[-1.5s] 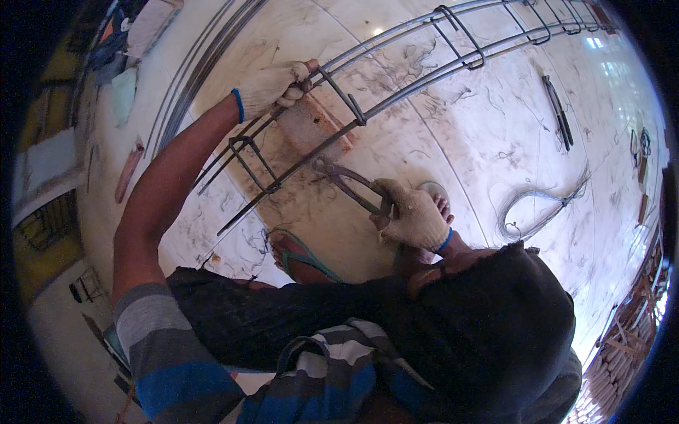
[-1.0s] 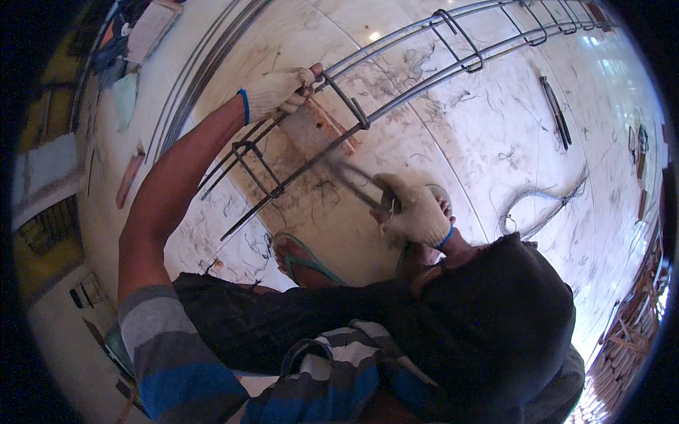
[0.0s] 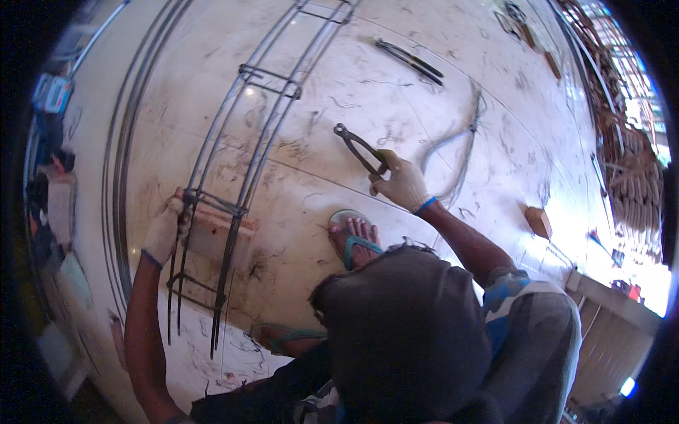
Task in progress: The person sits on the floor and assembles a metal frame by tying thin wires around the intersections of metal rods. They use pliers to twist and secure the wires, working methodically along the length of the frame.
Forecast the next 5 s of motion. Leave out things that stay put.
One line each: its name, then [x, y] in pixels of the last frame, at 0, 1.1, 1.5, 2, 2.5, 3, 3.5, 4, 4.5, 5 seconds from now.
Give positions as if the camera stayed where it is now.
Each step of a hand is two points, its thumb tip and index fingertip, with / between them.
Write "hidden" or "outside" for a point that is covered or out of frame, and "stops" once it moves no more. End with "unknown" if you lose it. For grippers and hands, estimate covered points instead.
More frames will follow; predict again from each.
short piece of thin tie wire: hidden [476, 200] [474, 194] [425, 172] [312, 132] [145, 103] [191, 108] [242, 206] [287, 238] [278, 260]
long steel rebar cage: [269, 82] [270, 86] [270, 86] [216, 116] [187, 116] [211, 92] [233, 86] [93, 161] stops
left hand: [177, 191]/[188, 206] [182, 188]/[189, 198] [186, 184]/[193, 199] [191, 181]/[202, 193] [204, 186]/[208, 195] [200, 192]/[197, 189] [195, 188]/[199, 181] [183, 216]/[197, 182] [119, 304]/[116, 252] [102, 314]/[95, 293]
right hand: [372, 183]/[379, 153] [478, 197]/[477, 190] [478, 197]/[478, 189] [500, 80]/[482, 65] outside [168, 99]/[160, 101] [197, 103]/[195, 106] [250, 220]/[252, 218] [308, 255]/[301, 255] [298, 268]/[294, 270]

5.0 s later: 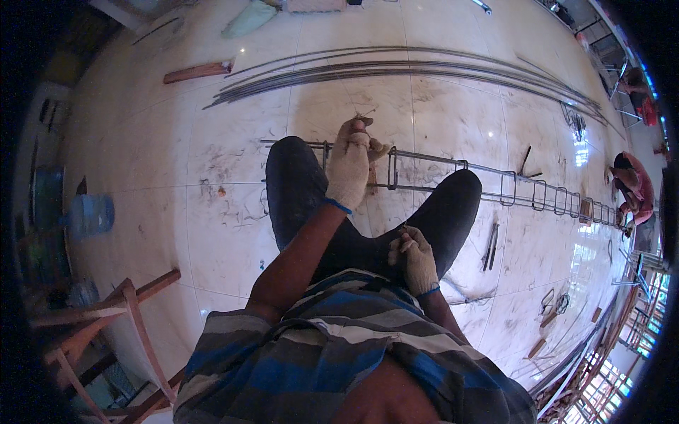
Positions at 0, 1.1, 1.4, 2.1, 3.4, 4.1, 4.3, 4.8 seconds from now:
short piece of thin tie wire: [403, 225] [407, 151] [418, 150] [419, 157] [494, 163] [456, 164] [451, 154] [344, 96]
left hand: [362, 128]/[368, 119] [392, 194]/[402, 175] [392, 204]/[402, 195] [398, 197]/[397, 197] [335, 218]/[349, 207] [397, 190]/[404, 177] [396, 183]/[407, 162] [333, 107]/[342, 81]
right hand: [406, 236]/[397, 233] [421, 178]/[400, 140] [417, 164]/[403, 147] [423, 162]/[406, 150] [544, 155]/[538, 149] [499, 140]/[485, 125] [510, 146]/[495, 131] [475, 186]/[500, 150]

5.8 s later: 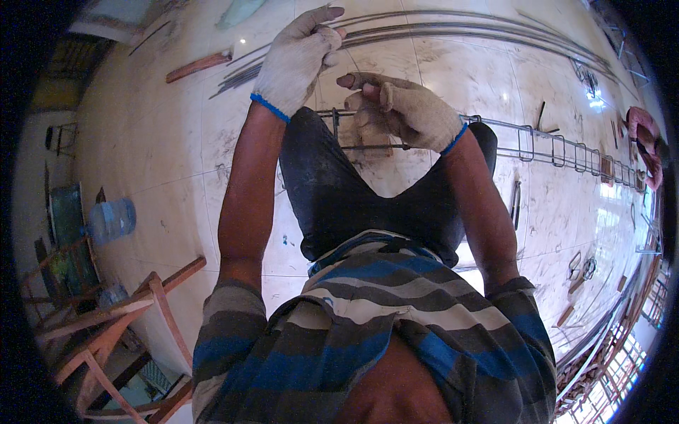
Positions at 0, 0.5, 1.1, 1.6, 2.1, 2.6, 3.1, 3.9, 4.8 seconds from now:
short piece of thin tie wire: [350, 59] [354, 54] [345, 36] [342, 22] [336, 30] [348, 30] [362, 84] [363, 177] [360, 173]
left hand: [333, 36]/[338, 14] [335, 22]/[318, 1] outside outside outside outside [340, 41]/[369, 46] [356, 159]/[370, 151] [365, 119]/[365, 127]
right hand: [376, 84]/[345, 87] [367, 90]/[347, 84] [355, 62]/[324, 67] [344, 45]/[317, 55] [344, 51]/[311, 61] [364, 57]/[333, 64] [368, 122]/[342, 113] [359, 196]/[344, 208] [374, 195]/[351, 198]

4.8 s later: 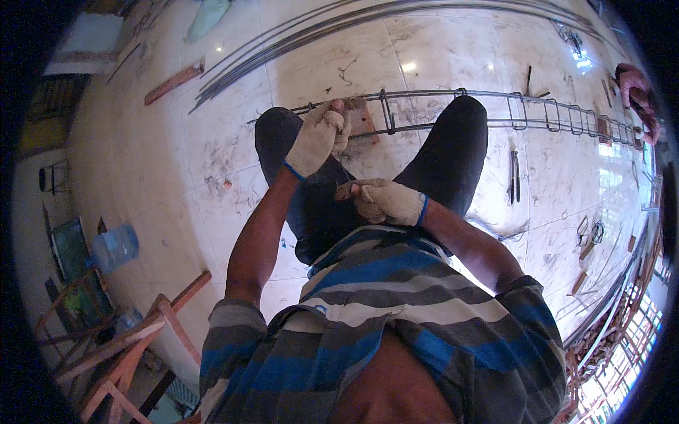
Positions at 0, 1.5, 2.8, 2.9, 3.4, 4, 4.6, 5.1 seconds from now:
short piece of thin tie wire: [343, 167] [371, 105] [378, 94] [382, 90] [383, 86] [388, 92] stops
left hand: [339, 110]/[340, 119] [359, 85]/[353, 88] [367, 94]/[371, 86] [368, 95]/[373, 86] [370, 95]/[375, 87] [370, 95]/[375, 88] [378, 91]/[379, 84] [379, 90]/[380, 85]
right hand: [359, 188]/[337, 194] [384, 125]/[385, 120] [386, 101]/[391, 96] [386, 89]/[391, 84] [390, 81]/[396, 81] [398, 96]/[405, 89] [387, 110]/[387, 94] [388, 104]/[388, 104]

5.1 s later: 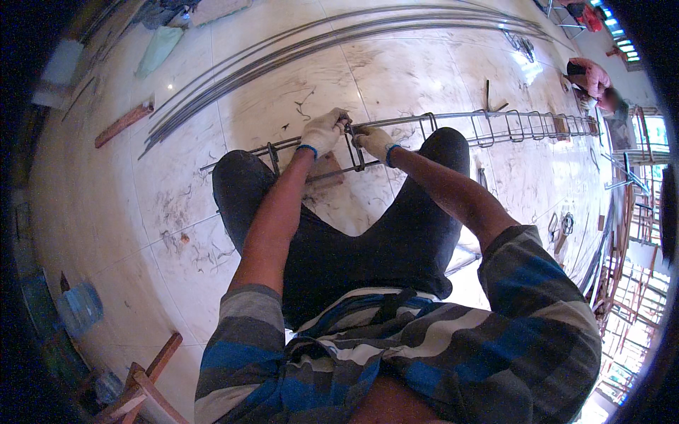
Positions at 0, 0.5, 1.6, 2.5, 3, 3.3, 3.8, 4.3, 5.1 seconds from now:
short piece of thin tie wire: [349, 127] [350, 125] [349, 126] [339, 114] [342, 114] [344, 115] [346, 115] [339, 117] [344, 115]
left hand: [342, 122]/[342, 117] [342, 122]/[343, 115] [343, 129]/[347, 119] [347, 116]/[337, 121] [338, 116]/[331, 114] [339, 111]/[333, 115] [344, 107]/[340, 112] [334, 119]/[328, 120] [334, 113]/[320, 120]
right hand: [352, 137]/[351, 136] [355, 142]/[360, 136] [361, 135]/[362, 134] [331, 100]/[331, 100] [345, 109]/[347, 112] [349, 112]/[355, 113] [348, 115]/[353, 113] [340, 109]/[347, 115] [405, 84]/[400, 71]

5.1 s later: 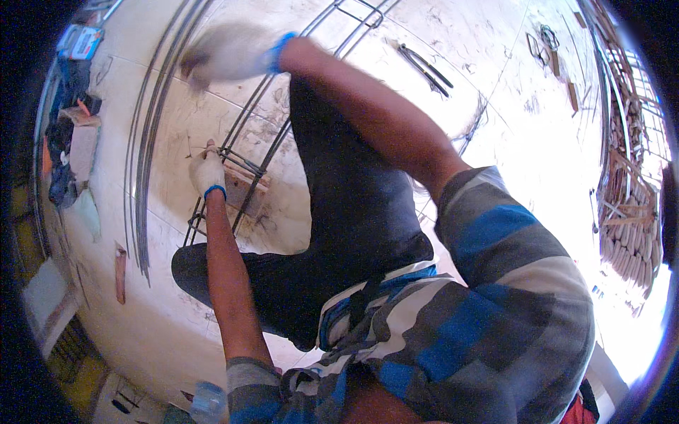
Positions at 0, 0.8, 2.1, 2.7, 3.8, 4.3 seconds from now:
black pincer pliers: [424, 68] [436, 67] [460, 107] [456, 91] [215, 83] [196, 115]
long steel rebar cage: [359, 11] [359, 11] [294, 71] [298, 70] [307, 66] [285, 80]
left hand: [212, 140]/[213, 152] [215, 140]/[220, 136] [234, 143]/[236, 136] [236, 137]/[240, 132] [236, 134]/[242, 127] [236, 148]/[240, 141]
right hand: [201, 88]/[197, 72] [429, 77]/[436, 64] [462, 100]/[453, 102] [447, 99]/[443, 86] [222, 65]/[212, 82] [199, 95]/[195, 118]

